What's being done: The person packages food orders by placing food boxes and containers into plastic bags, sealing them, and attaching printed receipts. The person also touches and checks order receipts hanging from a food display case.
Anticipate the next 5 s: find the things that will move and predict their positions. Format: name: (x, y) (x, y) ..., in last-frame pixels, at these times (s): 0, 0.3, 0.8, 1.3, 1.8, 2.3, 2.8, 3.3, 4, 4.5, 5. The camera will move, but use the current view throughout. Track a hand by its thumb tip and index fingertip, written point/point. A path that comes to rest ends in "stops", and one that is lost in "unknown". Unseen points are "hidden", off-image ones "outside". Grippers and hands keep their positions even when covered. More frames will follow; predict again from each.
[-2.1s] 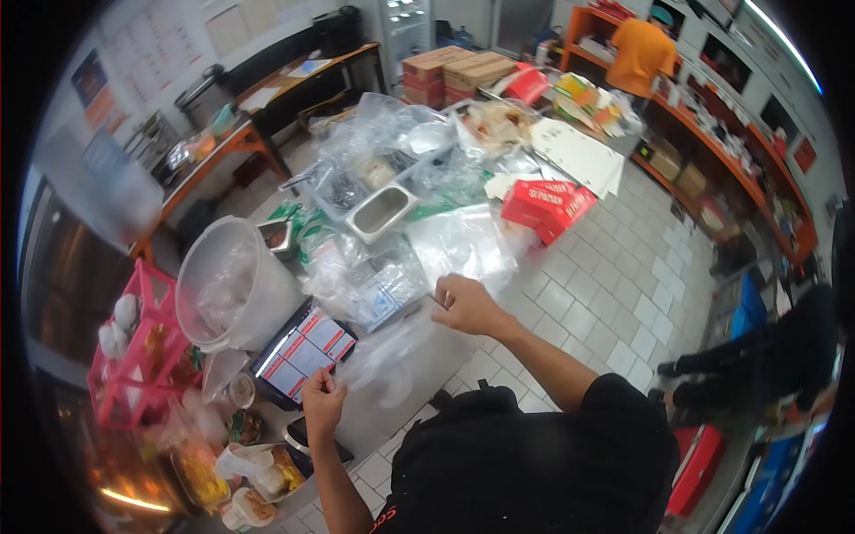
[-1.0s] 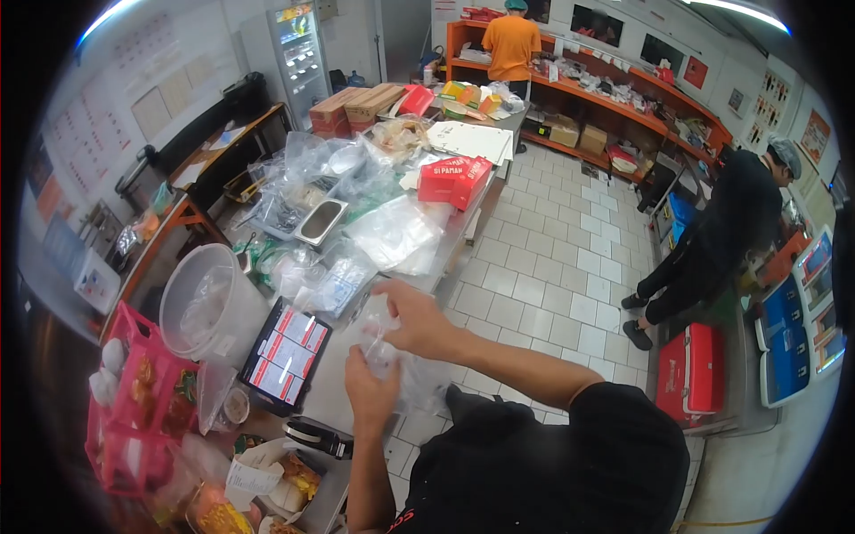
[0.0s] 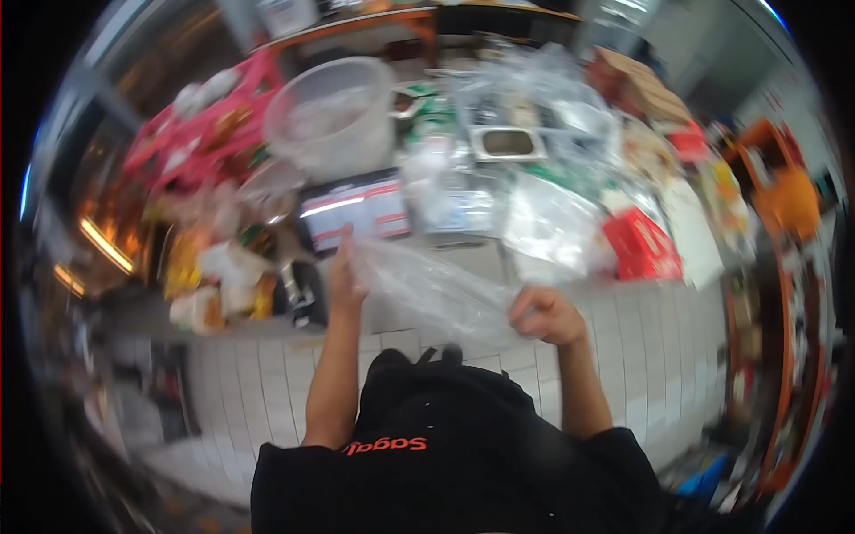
clear plastic carrier bag: (430, 291) (432, 269) (368, 208) (330, 222) stops
orange and blue katsu meal box: (243, 283) (243, 283) (243, 283) (234, 287) (228, 307) (425, 272) (423, 281) (378, 283) stops
printed order receipt: (230, 264) (230, 264) (230, 264) (235, 272) (214, 276) (425, 220) (537, 235) (486, 255) (466, 284) (461, 275) (462, 274)
pen: (460, 244) (460, 244) (460, 244) (460, 244) (460, 244) (460, 244) (460, 244) (460, 244) (465, 235) (503, 285) (501, 297)
left hand: (347, 250)/(363, 235) (387, 286)/(378, 272) (393, 260)/(385, 242) (233, 307)/(234, 307) (224, 328)/(220, 323) (414, 318)/(410, 327) (371, 284)/(359, 286) (479, 279)/(454, 252) (478, 306)/(454, 275) (477, 315)/(452, 269) (475, 317)/(453, 267)
right hand: (507, 315)/(496, 291) (482, 286)/(477, 230) (204, 267)/(204, 244) (230, 260)/(233, 254) (214, 270)/(215, 263) (436, 218)/(420, 213) (546, 246)/(536, 224) (504, 272)/(497, 262) (475, 238)/(477, 233) (484, 286)/(485, 282) (490, 297)/(491, 294)

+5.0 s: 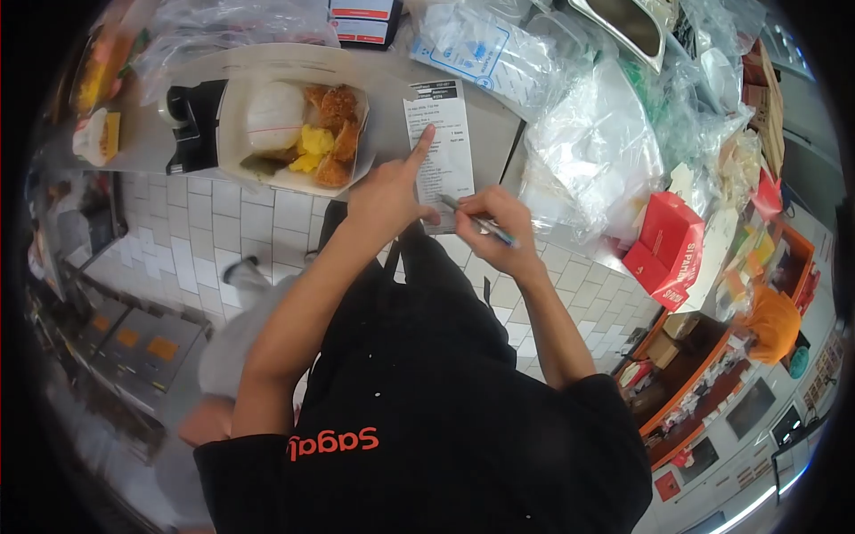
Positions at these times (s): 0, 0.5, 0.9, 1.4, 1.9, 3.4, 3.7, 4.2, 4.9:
orange and blue katsu meal box: (297, 127) (297, 127) (271, 110) (305, 128) (305, 135) (313, 117) (307, 125) (286, 158) (282, 149)
printed order receipt: (441, 150) (451, 160) (443, 157) (451, 126) stops
pen: (481, 223) (515, 224) (505, 176) (492, 121) stops
left hand: (429, 222)/(432, 131) (425, 222)/(438, 136) (349, 162)/(342, 72) (246, 139)/(242, 116) (284, 175)/(256, 103) (176, 106)/(197, 80) (181, 151)/(197, 129) (247, 205)/(203, 160) (231, 183)/(226, 150)
right hand: (465, 216)/(469, 214) (480, 203)/(481, 193) (466, 165)/(503, 141) (433, 176)/(467, 144) (299, 167)/(342, 124) (253, 207)/(239, 185) (311, 129)/(323, 120) (303, 188)/(350, 148) (343, 178)/(347, 158)

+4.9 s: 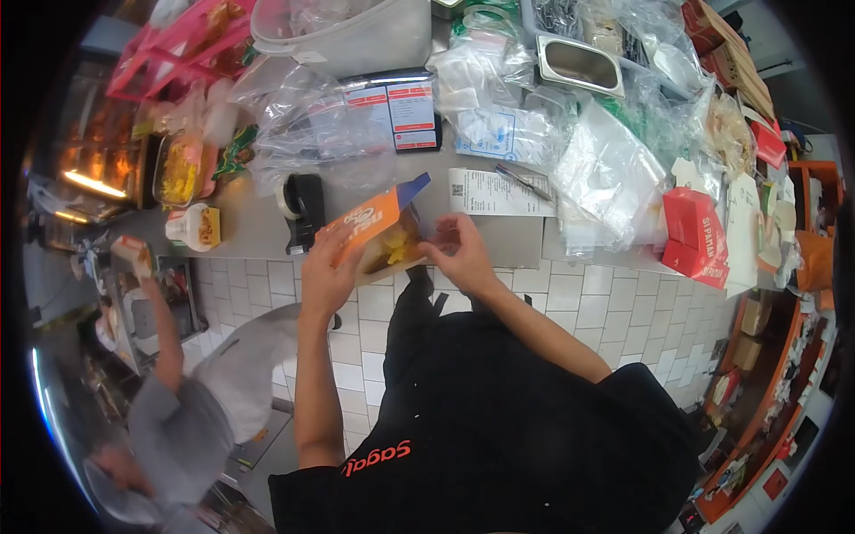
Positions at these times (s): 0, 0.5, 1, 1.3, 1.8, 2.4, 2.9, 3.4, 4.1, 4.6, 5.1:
orange and blue katsu meal box: (377, 234) (371, 232) (359, 244) (360, 244) (362, 240) (363, 240) (361, 250) (360, 242) (358, 226) (362, 223) (359, 218)
left hand: (358, 247)/(351, 226) (366, 259)/(357, 234) (370, 268)/(324, 256) (344, 272)/(335, 260) (327, 253)/(334, 261) (327, 247)/(331, 242) (328, 254)/(317, 237) (357, 271)/(353, 230) (374, 259)/(374, 234) (392, 250)/(392, 224) (387, 252)/(389, 224)
right hand: (434, 239)/(434, 227) (426, 229)/(428, 224) (405, 230)/(416, 210) (397, 209)/(404, 202) (408, 208)/(418, 215) (402, 207)/(409, 215) (404, 213)/(411, 201) (397, 256)/(376, 216) (410, 251)/(407, 236) (282, 256)/(288, 262) (324, 260)/(331, 258)

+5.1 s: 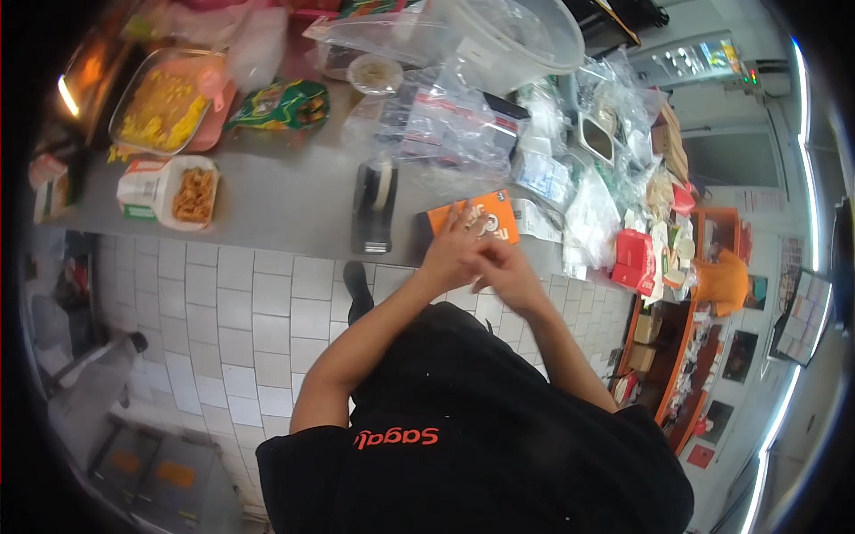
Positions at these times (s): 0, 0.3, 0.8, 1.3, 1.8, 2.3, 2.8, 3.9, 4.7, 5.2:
clear plastic carrier bag: (430, 128) (430, 128) (430, 128) (430, 128) (523, 150) (501, 202) (484, 236) (564, 227) (570, 201) (585, 201)
orange and blue katsu meal box: (474, 223) (481, 222) (498, 222) (525, 229) (477, 229) (579, 261) (510, 172) (480, 224) (475, 211) (475, 211)
clear plastic pack of white napkins: hidden hidden (644, 149) (644, 149) (644, 149) (644, 149) (644, 149) (644, 149) (630, 137) (654, 147)
left hand: (483, 258)/(492, 233) (482, 256)/(503, 237) (489, 256)/(501, 241) (505, 160)/(518, 118) (547, 163)/(507, 101) (491, 218)/(474, 187) (515, 156)/(514, 158) (539, 132)/(499, 78) (579, 205)/(562, 178) (600, 166)/(585, 130)
right hand: (470, 258)/(466, 257) (498, 255)/(505, 232) (518, 257)/(527, 247) (595, 233)/(595, 225) (496, 260)/(484, 202) (610, 282)/(596, 214) (535, 246)/(583, 176) (576, 276)/(581, 229) (644, 145)/(644, 145) (669, 150)/(667, 153)

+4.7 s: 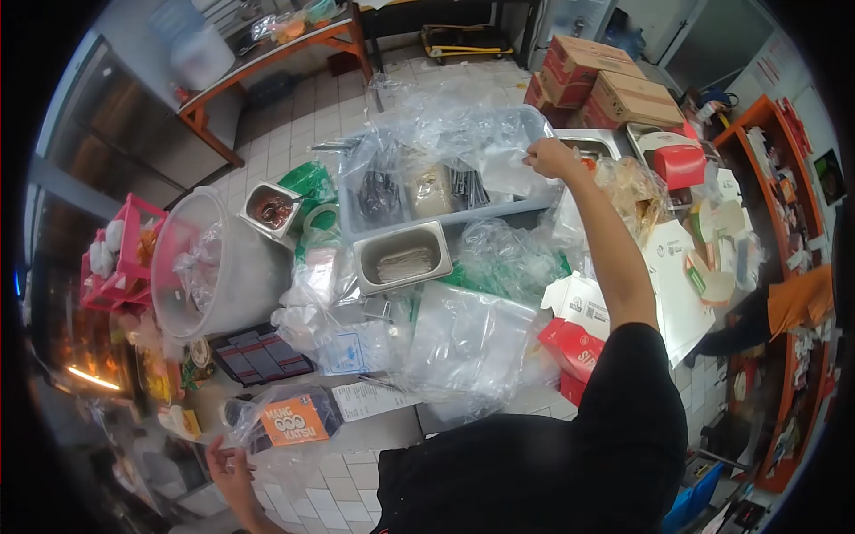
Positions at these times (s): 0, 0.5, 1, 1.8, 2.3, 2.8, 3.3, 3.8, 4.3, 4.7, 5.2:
clear plastic carrier bag: (274, 430) (275, 432) (241, 453) (251, 435) (251, 429) (269, 417) stops
small white and green snack box: (180, 423) (180, 423) (180, 423) (180, 423) (180, 423) (180, 423) (183, 417) (190, 430) (211, 430) (210, 428) (221, 429)
clear plastic pack of white napkins: (508, 167) (539, 158) (515, 215) (449, 213) (449, 213) (449, 213) (449, 213) (449, 213) (449, 213) (449, 213) hidden
left hand: (238, 452)/(220, 437) (210, 433)/(183, 421) (363, 359)/(312, 306) (189, 447)/(181, 434) (187, 450)/(175, 430) (177, 447)/(164, 425) (173, 419)/(177, 429) (187, 426)/(195, 426) (196, 429)/(198, 424) stops
right hand: (528, 165)/(534, 161) (558, 147)/(565, 149) (554, 238)/(537, 226) (260, 442)/(254, 435) (260, 444)/(256, 437) (241, 506)/(233, 491) (185, 461)/(180, 455) (183, 446)/(177, 426) (204, 406)/(196, 399) (201, 418)/(196, 412) (358, 414)/(372, 404)

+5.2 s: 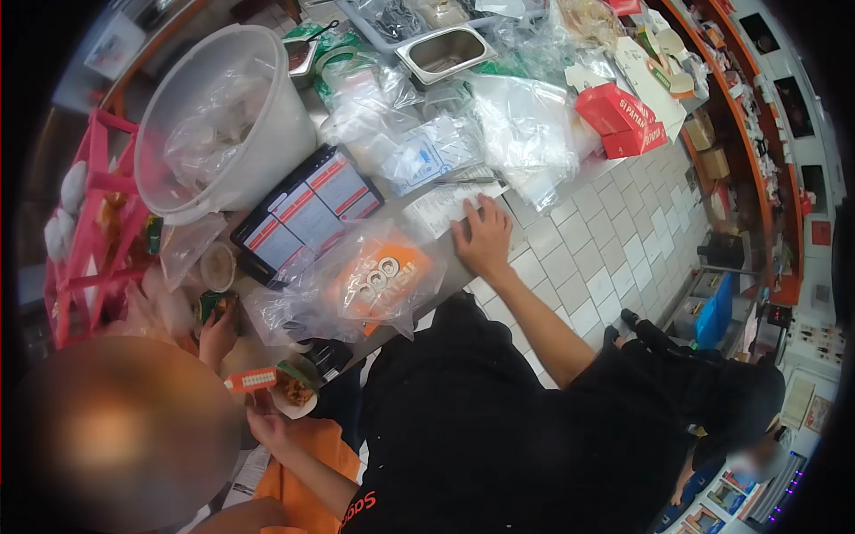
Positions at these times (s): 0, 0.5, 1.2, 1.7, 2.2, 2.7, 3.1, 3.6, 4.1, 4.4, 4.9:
small white and green snack box: (277, 383) (266, 383) (256, 401) (255, 406) (270, 391) (270, 396) (270, 395) (269, 391) (267, 389) (256, 415) hidden
left hand: (249, 398)/(250, 389) (243, 401)/(246, 393) (245, 407)/(237, 397) (245, 419)/(244, 403) (269, 411)/(263, 403) (266, 406)/(274, 411) (273, 400)/(286, 402) (269, 409)/(282, 413) (269, 413)/(273, 412) (210, 470)/(214, 474) (191, 467)/(193, 470)
right hand: (456, 224)/(469, 201) (444, 236)/(459, 208) (235, 377)/(223, 352) (252, 386)/(248, 379) (274, 377)/(288, 368) (272, 395)/(284, 384) (265, 403)/(275, 397) (265, 397)/(276, 392) (270, 390)/(281, 388) (279, 379)/(291, 373) (286, 363)/(301, 346)

